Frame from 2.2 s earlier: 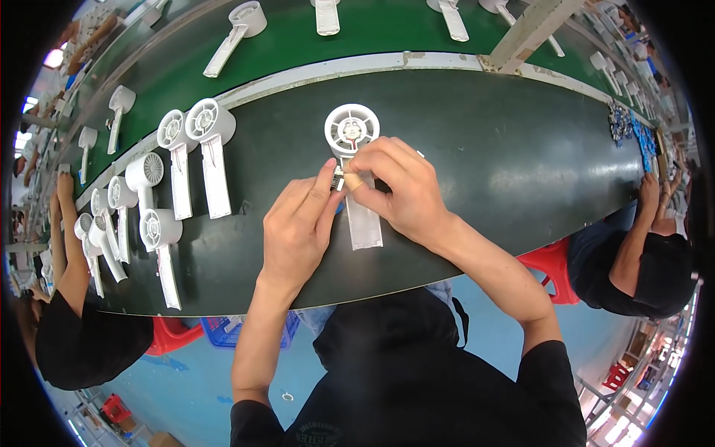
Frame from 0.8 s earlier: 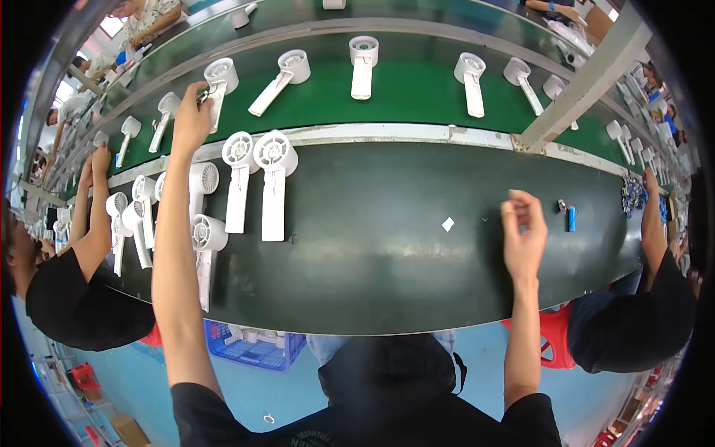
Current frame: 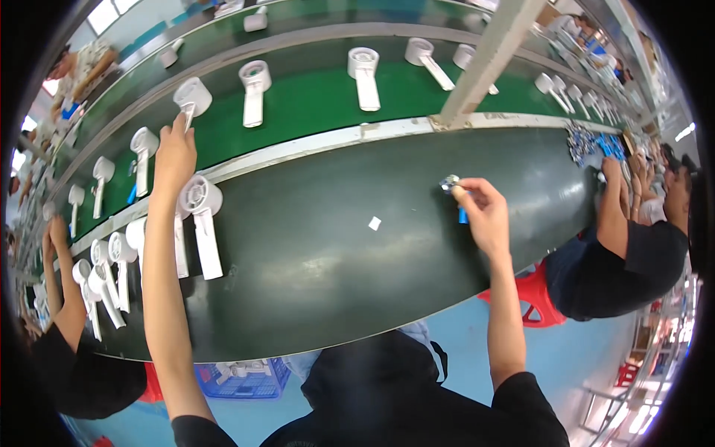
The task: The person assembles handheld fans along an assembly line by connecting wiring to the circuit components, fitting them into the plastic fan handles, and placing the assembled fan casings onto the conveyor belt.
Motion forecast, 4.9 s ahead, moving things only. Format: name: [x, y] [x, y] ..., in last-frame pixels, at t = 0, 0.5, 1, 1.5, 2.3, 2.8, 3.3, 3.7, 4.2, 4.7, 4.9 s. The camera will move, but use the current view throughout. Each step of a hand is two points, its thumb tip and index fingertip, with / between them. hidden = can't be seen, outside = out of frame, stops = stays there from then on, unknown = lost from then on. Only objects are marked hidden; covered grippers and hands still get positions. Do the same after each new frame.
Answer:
white handheld fan casing: [190, 108] [316, 220] [308, 231] [308, 231] [308, 231] [308, 231] [328, 227] [330, 227] [337, 225] [177, 151] [146, 148]
circuit board with blue battery: [456, 197] [378, 249] [261, 272] [299, 267] [297, 246] [309, 238] [318, 244] [322, 245] [327, 240] [157, 150] [131, 151]
left hand: [187, 133]/[181, 113] [331, 274]/[314, 243] [251, 270]/[269, 244] [319, 258]/[314, 251] [295, 247]/[296, 223] [308, 250]/[309, 222] [315, 253]/[316, 226] [319, 257]/[325, 227] [324, 249]/[324, 222] [169, 164]/[163, 148] [142, 158]/[138, 147]
right hand: [456, 192]/[457, 186] [381, 255]/[386, 245] [342, 259]/[331, 243] [336, 241]/[325, 231] [319, 243]/[324, 240] [323, 237]/[325, 235] [328, 238]/[330, 232] [336, 243]/[333, 232] [357, 242]/[359, 218] [493, 158]/[497, 148] [523, 169]/[533, 160]

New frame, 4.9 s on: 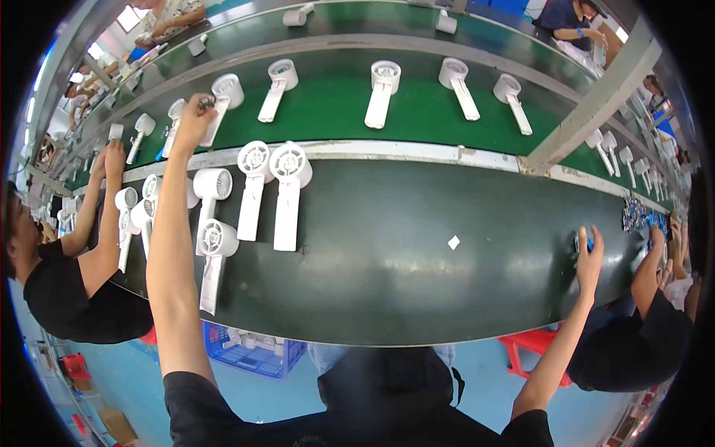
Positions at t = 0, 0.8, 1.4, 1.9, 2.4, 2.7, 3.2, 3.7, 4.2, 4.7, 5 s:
white handheld fan casing: [222, 106] [262, 126] stops
white fan casing with green hub: [278, 88] [267, 79] [439, 231] [454, 245] stops
circuit board with blue battery: [206, 105] [225, 120] [225, 120] [225, 120] [225, 120] [225, 120] [225, 120] hidden hidden hidden hidden
circuit board with blue battery: [584, 242] [503, 242] [512, 244] [484, 258] [441, 246] [409, 237] [417, 236] [402, 239] [409, 245] [408, 251] [415, 249]
left hand: [215, 111]/[213, 99] [266, 101]/[260, 82] [426, 283]/[427, 247] [480, 265]/[486, 254] [429, 257]/[436, 238] [427, 233]/[426, 237] [413, 246]/[417, 220] [413, 235]/[416, 241] [415, 244]/[416, 238] [409, 259]/[411, 236] [411, 258]/[417, 234]
right hand: [585, 231]/[595, 226] [520, 253]/[516, 228] [511, 255]/[515, 243] [492, 277]/[497, 268] [456, 258]/[454, 246] [436, 251]/[438, 239] [433, 245]/[439, 238] [431, 248]/[439, 242] [426, 249]/[431, 241] stops

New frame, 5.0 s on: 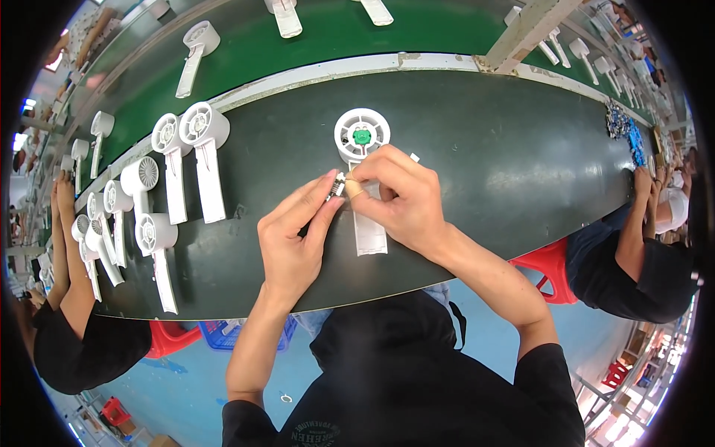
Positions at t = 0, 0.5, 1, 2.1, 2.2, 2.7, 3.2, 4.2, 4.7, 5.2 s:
white fan casing with green hub: [365, 177] [365, 177] [365, 177] [256, 140] [148, 99] [86, 145] stops
white handheld fan casing: [195, 56] [195, 56] [195, 56] [195, 56] [195, 56] [195, 56] [195, 56] [111, 124] [113, 109] [409, 105]
white handheld fan casing: [285, 12] [285, 12] [285, 12] [285, 12] [285, 12] [285, 12] [180, 35] [214, 349] [264, 304] hidden
circuit board with blue battery: [334, 189] [333, 193] [337, 194] [222, 166] [104, 152] [98, 148] [89, 173] stops
left hand: [334, 200]/[333, 170] [329, 202]/[332, 174] [334, 205]/[336, 177] [247, 156]/[238, 138] [146, 111]/[136, 94] [109, 131]/[100, 120] [236, 27]/[226, 45] [236, 347]/[223, 350] [289, 304]/[283, 302] [283, 297]/[281, 298]
right hand: [353, 188]/[357, 179] [357, 187]/[358, 185] [356, 187]/[358, 185] [400, 148]/[403, 129] [391, 158]/[397, 140] [382, 162]/[386, 146] [308, 17]/[324, 24] [137, 108]/[154, 100] [137, 53]/[152, 59] [441, 154]/[438, 153]

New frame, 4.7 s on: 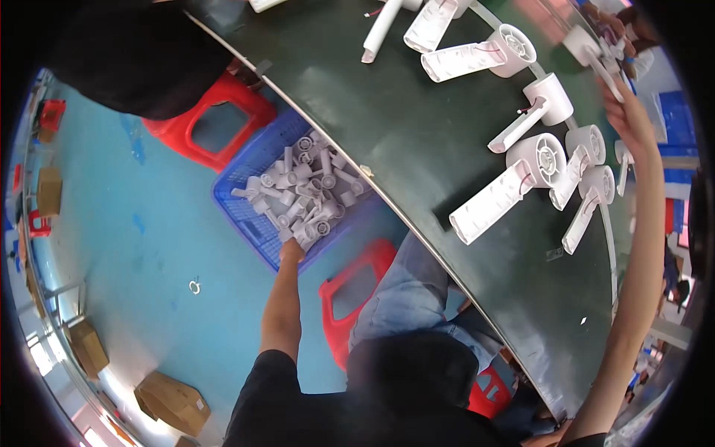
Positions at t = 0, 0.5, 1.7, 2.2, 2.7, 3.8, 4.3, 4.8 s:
white handheld fan casing: [593, 60] [618, 315] [560, 269] [565, 277] [570, 282] [581, 284] [589, 296] [589, 296]
white handheld fan casing: hidden hidden [646, 289] [636, 220] [646, 239] [663, 203] stops
circuit board with blue battery: hidden hidden hidden hidden hidden [589, 393] [599, 369] [632, 319]
left hand: [298, 250]/[293, 242] [307, 243]/[301, 240] [584, 279]/[610, 260] [583, 281]/[609, 261] [583, 284]/[608, 260] [588, 277]/[606, 246] [611, 316]/[624, 311] [620, 305]/[626, 297]
right hand: [613, 75]/[596, 76] [617, 342]/[607, 335] [620, 281]/[625, 283] [618, 208]/[618, 212] [626, 224]/[630, 234] [580, 383]/[583, 383] [594, 371]/[596, 369] [617, 331]/[619, 320]

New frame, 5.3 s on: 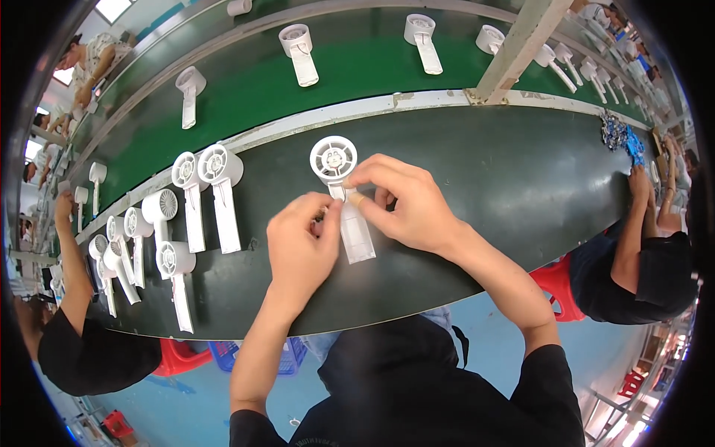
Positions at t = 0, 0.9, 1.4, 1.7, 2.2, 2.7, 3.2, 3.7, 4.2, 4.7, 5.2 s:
white handheld fan casing: [343, 196] [343, 196] [343, 196] [343, 196] [343, 196] [343, 196] [343, 196] [339, 203] [105, 152] [113, 163] [106, 164]
white handheld fan casing: [190, 95] [190, 95] [190, 95] [190, 95] [190, 95] [190, 95] [190, 95] [190, 95] [190, 95] [190, 95] [103, 129]
circuit board with blue battery: [316, 223] [314, 218] [324, 206] [327, 208] [330, 210] [331, 213] [329, 215] [323, 212] [119, 179] [117, 172] [117, 168]
left hand: [340, 206]/[334, 207] [323, 216]/[320, 193] [325, 217]/[323, 192] [325, 219]/[326, 196] [328, 223]/[329, 198] [324, 223]/[329, 199] [327, 225]/[330, 200] [322, 221]/[325, 193] [119, 156]/[115, 144] [121, 170]/[116, 162] [151, 122]/[135, 119]
right hand: [357, 201]/[353, 186] [338, 204]/[339, 198] [342, 204]/[342, 196] [344, 204]/[343, 197] [346, 205]/[344, 200] [347, 206]/[342, 199] [346, 208]/[339, 201] [358, 202]/[366, 192] [366, 181]/[367, 167] [382, 186]/[384, 177] [382, 187]/[383, 182]

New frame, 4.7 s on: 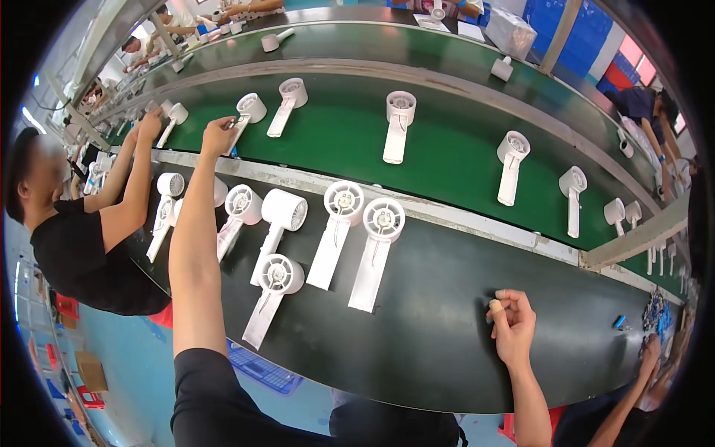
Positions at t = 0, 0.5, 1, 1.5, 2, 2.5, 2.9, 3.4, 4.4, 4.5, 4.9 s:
white handheld fan casing: [244, 121] [256, 133] stops
white handheld fan casing: [287, 105] [287, 101] [375, 111] [471, 311] [493, 320] [500, 327] stops
circuit board with blue battery: [620, 324] [620, 324] [620, 324] [617, 318] [616, 317] [550, 360] [433, 322] [438, 312] [449, 319] [454, 318] [458, 319]
left hand: [235, 127]/[233, 114] [294, 104]/[278, 89] [354, 146]/[363, 106] [465, 345]/[463, 298] [484, 347]/[488, 319] [533, 374]/[563, 342] [453, 333]/[462, 317] [460, 314]/[457, 316] [452, 323]/[464, 303] stops
right hand: [493, 303]/[497, 296] [494, 304]/[496, 300] [489, 300]/[492, 296] [618, 326]/[628, 319] [609, 324]/[617, 317] [570, 350]/[583, 313] [509, 321]/[505, 309] [475, 324]/[478, 316] stops

